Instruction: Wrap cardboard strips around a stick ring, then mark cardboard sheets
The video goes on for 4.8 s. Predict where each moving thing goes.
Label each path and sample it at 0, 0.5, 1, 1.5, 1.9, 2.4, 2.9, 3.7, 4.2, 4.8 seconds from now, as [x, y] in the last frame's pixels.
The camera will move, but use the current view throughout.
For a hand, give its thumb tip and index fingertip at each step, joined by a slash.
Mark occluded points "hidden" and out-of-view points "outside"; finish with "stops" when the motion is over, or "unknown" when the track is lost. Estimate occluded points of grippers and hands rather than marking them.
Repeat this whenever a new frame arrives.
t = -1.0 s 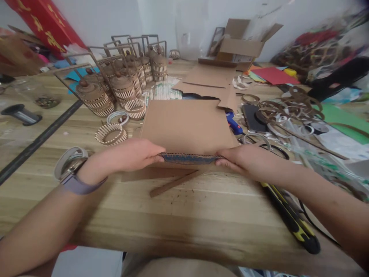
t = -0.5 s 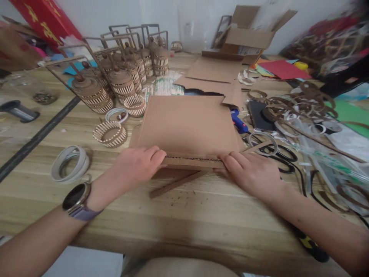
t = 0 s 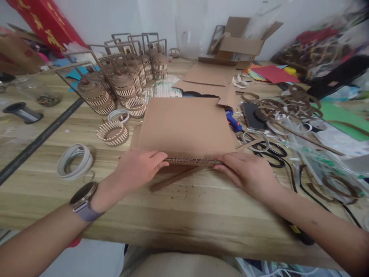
large creased cardboard sheet: [186, 134] [181, 131] [179, 124] [184, 149] stops
yellow and black utility knife: [295, 229] [295, 229] [295, 229] [295, 229] [281, 196] [294, 211] [295, 223] [318, 240] [304, 231] [303, 231]
narrow cardboard strip: [181, 175] [189, 171] [173, 150] hidden hidden hidden hidden hidden hidden hidden
left hand: [166, 161]/[163, 158] [169, 194]/[175, 185] [158, 164]/[159, 160] [189, 206]/[194, 186] [191, 213]/[204, 189] [189, 210]/[202, 189] stops
right hand: [217, 165]/[217, 164] [232, 158]/[226, 154] [237, 148]/[231, 142] [221, 205]/[206, 192] [265, 203]/[268, 183] [290, 217]/[280, 198] [295, 232]/[279, 211] [316, 242]/[303, 251] [299, 229]/[281, 235] [292, 223]/[285, 235]

